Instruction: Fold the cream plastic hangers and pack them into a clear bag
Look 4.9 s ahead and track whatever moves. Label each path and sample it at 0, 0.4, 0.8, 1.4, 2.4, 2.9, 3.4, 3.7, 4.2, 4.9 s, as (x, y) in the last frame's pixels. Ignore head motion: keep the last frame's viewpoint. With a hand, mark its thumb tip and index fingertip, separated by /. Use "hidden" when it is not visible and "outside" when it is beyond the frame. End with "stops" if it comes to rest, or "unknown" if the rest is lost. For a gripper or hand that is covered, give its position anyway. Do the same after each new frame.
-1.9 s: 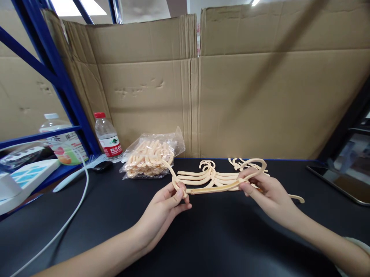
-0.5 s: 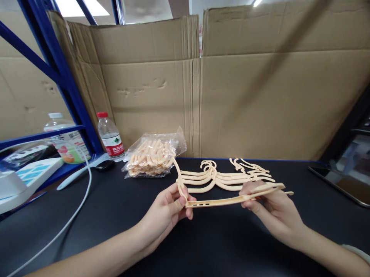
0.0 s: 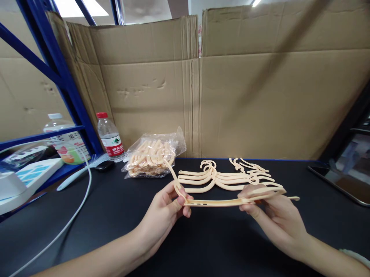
cream plastic hanger: (244, 201) (242, 201) (243, 189) (243, 180) (225, 196) stops
cream hanger end piece: (175, 179) (168, 179) (164, 190) (180, 189) (172, 200) stops
cream hanger end piece: hidden hidden hidden hidden hidden hidden (254, 162) (254, 162) (257, 163) (257, 153)
left hand: (192, 193)/(184, 198) (190, 192)/(180, 196) (191, 193)/(181, 197) (214, 245)/(224, 253) (211, 261)/(221, 218) (208, 246)/(218, 210) (208, 241)/(219, 209) (211, 254)/(227, 230) (211, 255)/(229, 238) (211, 239)/(224, 224)
right hand: (244, 202)/(242, 202) (244, 205)/(241, 204) (245, 189)/(242, 188) (242, 177)/(242, 172) (235, 186)/(227, 182) (230, 174)/(227, 174) (264, 160)/(259, 160) (266, 163)/(260, 165) (267, 167)/(263, 167) (267, 154)/(264, 155)

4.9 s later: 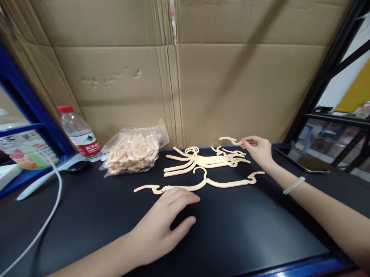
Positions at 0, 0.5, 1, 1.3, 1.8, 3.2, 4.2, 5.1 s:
cream plastic hanger: (196, 163) (196, 163) (196, 163) (194, 157) (203, 145) (207, 147) (208, 149) (209, 150)
cream hanger end piece: (232, 141) (177, 188) (157, 175) (154, 176) (152, 167) (144, 172) (153, 169) (154, 170)
left hand: (192, 217)/(203, 203) (190, 194)/(191, 198) (168, 177)/(169, 184) (172, 178)/(167, 183) (171, 178)/(166, 178) (166, 174)/(162, 174) (168, 173)/(169, 178) (166, 175)/(166, 181)
right hand: (241, 141)/(239, 142) (192, 192)/(193, 190) (221, 165)/(219, 167) (219, 164)/(220, 166) (229, 150)/(228, 150) stops

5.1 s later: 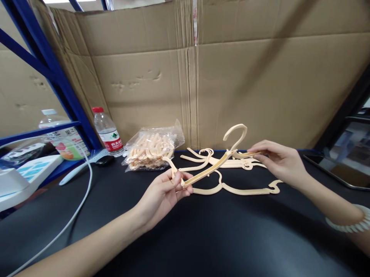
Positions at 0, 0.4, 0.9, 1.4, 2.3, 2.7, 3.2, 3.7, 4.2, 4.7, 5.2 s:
cream plastic hanger: (230, 152) (231, 155) (224, 157) (213, 149) (208, 159) (209, 175) (211, 181) (214, 180) (223, 185) (223, 183) (223, 181)
cream hanger end piece: (173, 168) (169, 168) (162, 169) (152, 170) (156, 195) (152, 207) (153, 209) (148, 205) (162, 185) (165, 181) (165, 180)
left hand: (185, 175)/(185, 180) (185, 174)/(179, 181) (181, 176)/(173, 180) (172, 171)/(169, 174) (204, 233)/(217, 238) (203, 233)/(214, 234) (207, 245)/(225, 241) (186, 198)/(197, 198) (183, 199)/(202, 198) (186, 197)/(202, 195) (188, 190)/(193, 193)
right hand: (253, 155)/(249, 153) (252, 157)/(248, 156) (251, 158)/(246, 158) (251, 160)/(241, 158) (243, 170)/(239, 175) (244, 180)/(243, 187) (245, 185)/(247, 194) (245, 179)/(245, 184) (249, 178)/(250, 184) (256, 177)/(252, 182) (254, 193)/(251, 192)

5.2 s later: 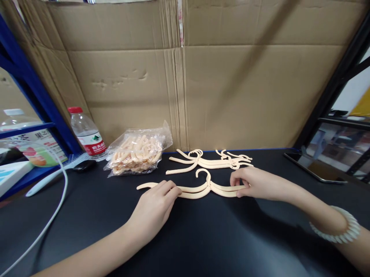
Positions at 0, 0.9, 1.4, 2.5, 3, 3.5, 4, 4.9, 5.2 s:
cream plastic hanger: (198, 162) (198, 162) (198, 162) (198, 162) (198, 162) (198, 162) (198, 163) (211, 144) (210, 153)
cream hanger end piece: (149, 185) (156, 180) stops
cream hanger end piece: hidden (235, 156) (237, 155) (238, 154) (248, 153) (191, 180) (179, 192) (156, 178) (145, 170)
left hand: (175, 194)/(180, 196) (180, 207)/(189, 202) (181, 209)/(191, 208) (182, 210)/(192, 211) (182, 212)/(192, 212) (194, 202)/(192, 190) (186, 190)/(185, 200) (168, 177)/(169, 182) (166, 177)/(163, 176)
right hand: (240, 193)/(237, 191) (239, 158)/(238, 163) (245, 157)/(243, 159) (251, 155)/(243, 157) (258, 155)/(253, 156) (204, 185)/(202, 184) (219, 169)/(215, 168) (233, 154)/(229, 152) (229, 160)/(229, 161)

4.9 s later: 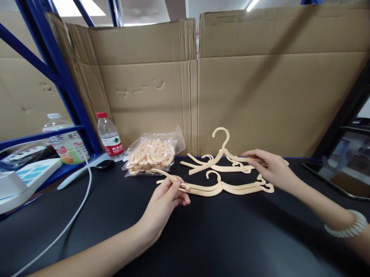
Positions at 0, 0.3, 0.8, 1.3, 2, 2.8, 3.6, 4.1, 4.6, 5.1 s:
cream plastic hanger: (224, 149) (223, 158) (225, 158) (228, 159) (229, 162) (230, 168) (215, 156) (210, 167) (217, 190) (222, 191)
cream hanger end piece: (172, 179) (163, 171) (163, 174) (168, 167) (175, 171) (171, 172) (159, 177) (162, 193) (159, 189) (167, 189)
left hand: (184, 179)/(184, 184) (182, 179)/(178, 178) (181, 181)/(177, 183) (180, 175)/(178, 179) (184, 181)/(182, 186) (181, 183)/(175, 185) (174, 181)/(173, 179) (203, 250)/(222, 248) (202, 241)/(214, 225) (203, 237)/(215, 224)
right hand: (247, 160)/(242, 158) (243, 166)/(243, 168) (243, 169)/(243, 169) (246, 167)/(245, 167) (246, 169)/(245, 168) (245, 171)/(243, 170) (244, 171)/(240, 170) (237, 178)/(235, 182) (245, 192)/(243, 196) (255, 194)/(250, 199)

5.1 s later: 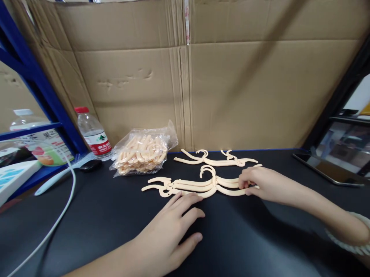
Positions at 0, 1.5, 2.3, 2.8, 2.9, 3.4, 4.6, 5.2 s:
cream plastic hanger: (204, 160) (204, 160) (204, 160) (204, 160) (204, 160) (204, 160) (206, 152) (221, 146)
cream hanger end piece: (227, 155) (227, 155) (227, 155) (227, 154) (226, 153) (227, 149) (187, 196) (166, 181)
left hand: (199, 236)/(210, 222) (196, 224)/(208, 215) (197, 236)/(212, 234) (196, 240)/(213, 238) (196, 239)/(214, 237) (199, 226)/(208, 209) (197, 201)/(186, 208) (181, 184)/(179, 193)
right hand: (250, 188)/(245, 193) (256, 156)/(253, 157) (243, 157)/(234, 156) (230, 157)/(224, 159) (230, 156)/(224, 159) (233, 148)/(231, 149) (231, 160)/(231, 162) (246, 162)/(244, 162)

